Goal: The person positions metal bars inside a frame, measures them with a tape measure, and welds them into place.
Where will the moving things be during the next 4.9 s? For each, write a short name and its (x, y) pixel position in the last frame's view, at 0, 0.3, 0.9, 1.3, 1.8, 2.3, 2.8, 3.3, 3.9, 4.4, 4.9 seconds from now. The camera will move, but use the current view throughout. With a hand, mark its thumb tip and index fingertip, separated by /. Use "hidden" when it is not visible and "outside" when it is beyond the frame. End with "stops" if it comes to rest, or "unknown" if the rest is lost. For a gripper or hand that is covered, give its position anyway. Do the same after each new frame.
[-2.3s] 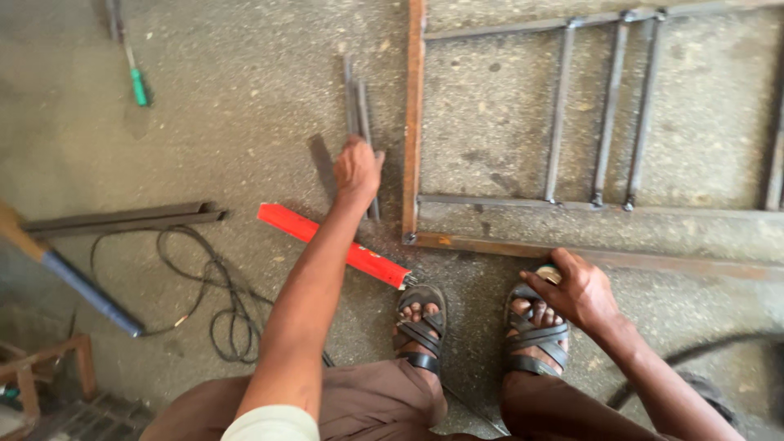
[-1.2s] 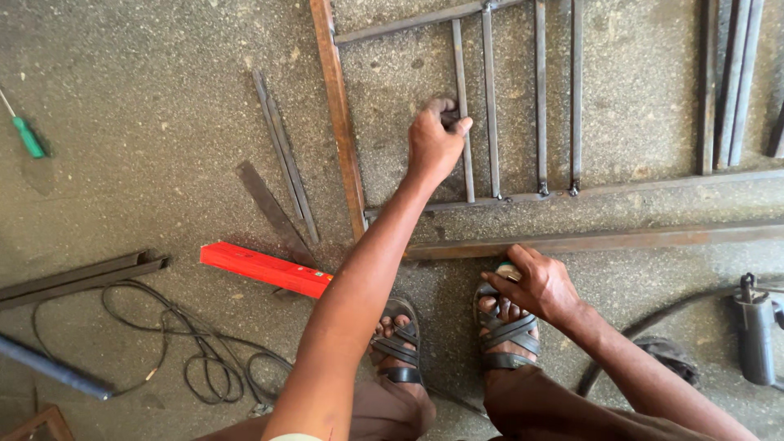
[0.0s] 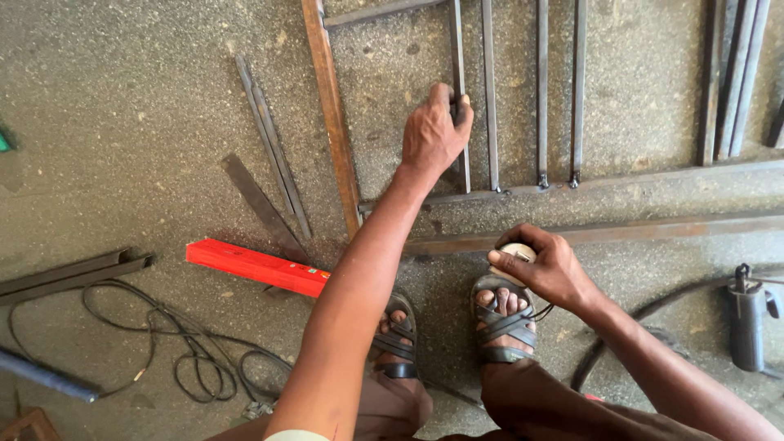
short gray square metal bar: (461, 94) (464, 98) (462, 100) (464, 97) (471, 107) (470, 107) (482, 87) stops
white and green tape measure: (514, 258) (513, 254) (520, 236) (533, 225) (548, 231) (565, 238) (585, 245) (490, 197) (472, 182) (479, 194) (533, 274)
left hand: (464, 100)/(450, 101) (468, 102)/(456, 110) (472, 102)/(462, 112) (475, 97)/(464, 111) (482, 107)/(470, 122) (483, 112)/(470, 125) (494, 92)/(480, 105) (492, 88)/(479, 92) (495, 87)/(481, 91) (493, 87)/(478, 87) (493, 79)/(475, 89)
right hand: (492, 259)/(503, 252) (489, 256)/(499, 247) (499, 238)/(507, 231) (524, 236)/(516, 221) (695, 322)/(615, 307) (678, 294)/(628, 318) (581, 278)/(560, 273) (485, 211)/(495, 176) (473, 191)/(476, 161) (475, 198)/(481, 167) (526, 276)/(528, 258)

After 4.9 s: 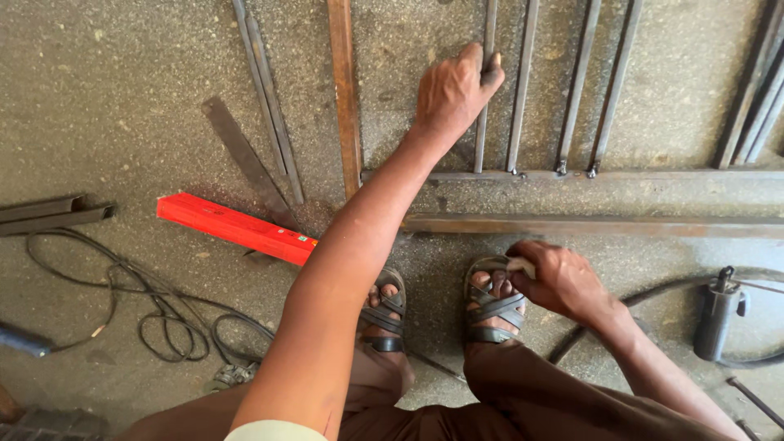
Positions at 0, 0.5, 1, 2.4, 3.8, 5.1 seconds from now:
short gray square metal bar: (488, 64) (482, 64) (488, 36) (486, 45) (484, 43) (480, 41)
short gray square metal bar: (277, 111) (277, 111) (277, 111) (508, 203) (518, 191) (537, 181)
white and green tape measure: (519, 267) (524, 263) hidden (532, 241) stops
left hand: (497, 59)/(478, 68) (499, 70)/(476, 70) (499, 48)/(477, 52) (494, 47)/(472, 57) (492, 39)/(469, 49) (492, 50)/(471, 73)
right hand: (510, 268)/(513, 249) (510, 273)/(526, 246) (359, 229)/(334, 199) (524, 248)/(533, 222) (542, 234)/(549, 208) (546, 232)/(556, 206)

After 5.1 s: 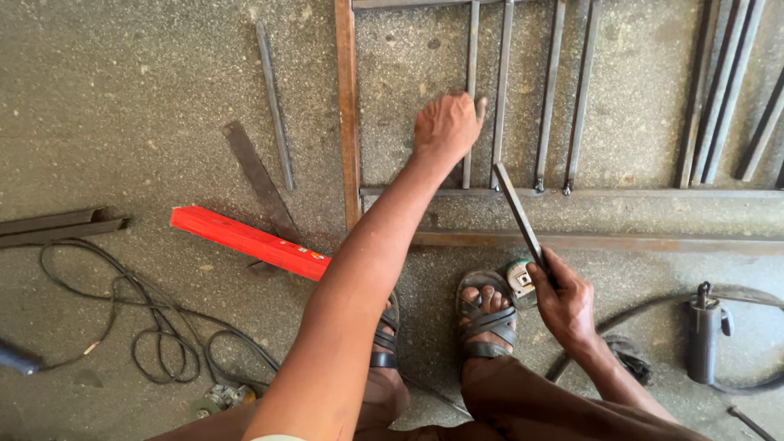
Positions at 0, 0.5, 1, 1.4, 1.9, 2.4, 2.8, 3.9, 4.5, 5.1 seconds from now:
short gray square metal bar: (522, 220) (503, 218) (544, 214) (483, 229) (491, 235) (504, 230) (501, 232) (503, 235) (594, 287) (586, 294)
right hand: (533, 268)/(542, 244) (514, 270)/(515, 242) (517, 273)/(517, 249) (498, 278)/(500, 253) (500, 282)/(504, 252) (512, 281)/(519, 250) (511, 283)/(518, 255) (517, 287)/(525, 259) (574, 319)/(591, 325) (564, 322)/(586, 332)

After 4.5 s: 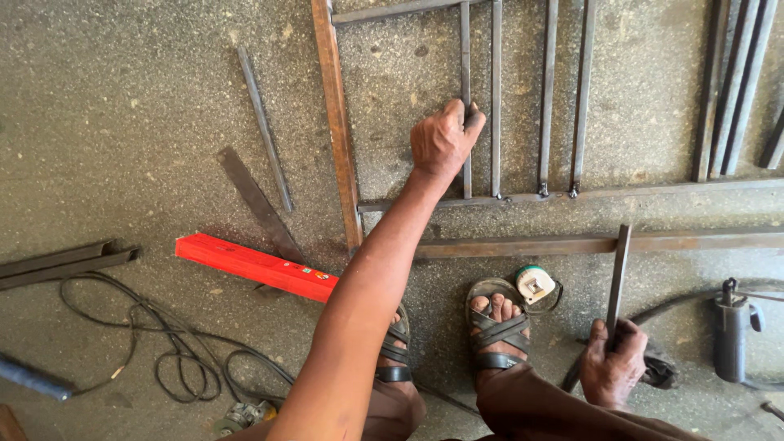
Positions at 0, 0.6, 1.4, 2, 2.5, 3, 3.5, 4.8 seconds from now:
short gray square metal bar: (467, 99) (468, 100) (469, 101) (468, 102) (470, 116) (469, 121) stops
short gray square metal bar: (616, 289) (608, 295) (572, 316) (580, 336) stops
white and green tape measure: (534, 284) (534, 284) (534, 284) (541, 293) (647, 268) (678, 158) (694, 103) outside
left hand: (476, 105)/(464, 121) (477, 104)/(464, 121) (479, 103)/(465, 119) (477, 109)/(464, 126) (482, 124)/(466, 141) (480, 128)/(465, 143) stops
right hand: (597, 322)/(615, 327) (587, 325)/(610, 333) (552, 331)/(577, 325) (533, 311)/(545, 271) (648, 299)/(617, 306) (691, 256)/(662, 313) (657, 138)/(644, 132) (663, 38)/(663, 26)

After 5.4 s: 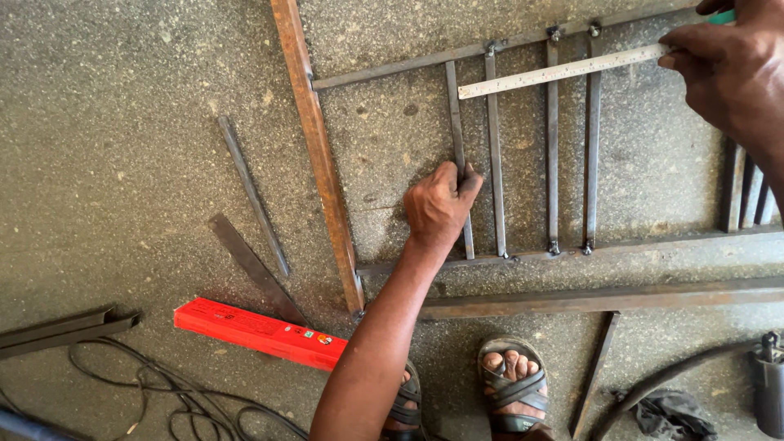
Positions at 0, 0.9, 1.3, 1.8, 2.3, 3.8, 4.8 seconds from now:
short gray square metal bar: (461, 159) (461, 159) (461, 159) (461, 160) (458, 159) (466, 181) (462, 155)
white and green tape measure: (720, 22) (722, 22) (719, 24) (732, 24) (665, 121) stops
right hand: (679, 62)/(678, 51) (677, 61)/(676, 53) (673, 56)/(673, 52) (673, 64)/(674, 51) (528, 100)/(531, 70) (458, 108)/(458, 61) (633, 229)/(650, 212)

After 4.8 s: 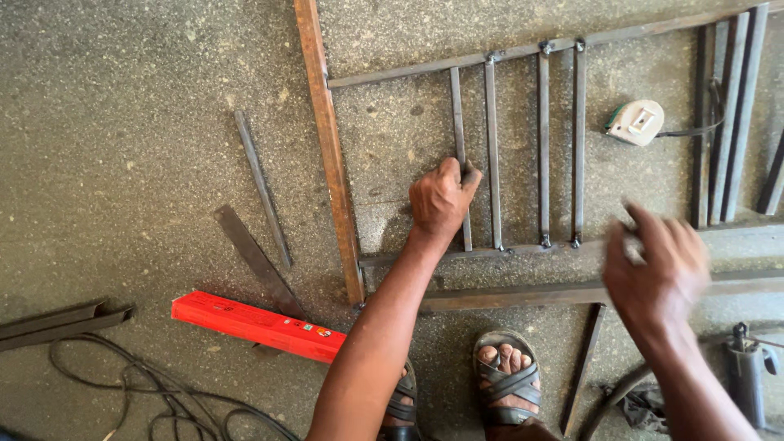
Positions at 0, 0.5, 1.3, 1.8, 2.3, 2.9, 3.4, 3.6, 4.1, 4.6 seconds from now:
short gray square metal bar: (461, 158) (467, 154) (468, 146) (466, 142) stops
welding electrode holder with rod: (747, 374) (757, 382) outside hidden outside outside hidden hidden hidden hidden
left hand: (476, 165)/(461, 179) (479, 156)/(466, 172) (479, 151)/(467, 166) (475, 146)/(463, 161) stops
right hand: (620, 228)/(635, 212) (720, 366)/(771, 387) (708, 356)/outside (603, 295)/(718, 201) (601, 295)/(706, 193) (603, 294)/(705, 186) (612, 293)/(728, 191) (611, 292)/(715, 181) (618, 289)/(731, 176) (615, 291)/(731, 174)

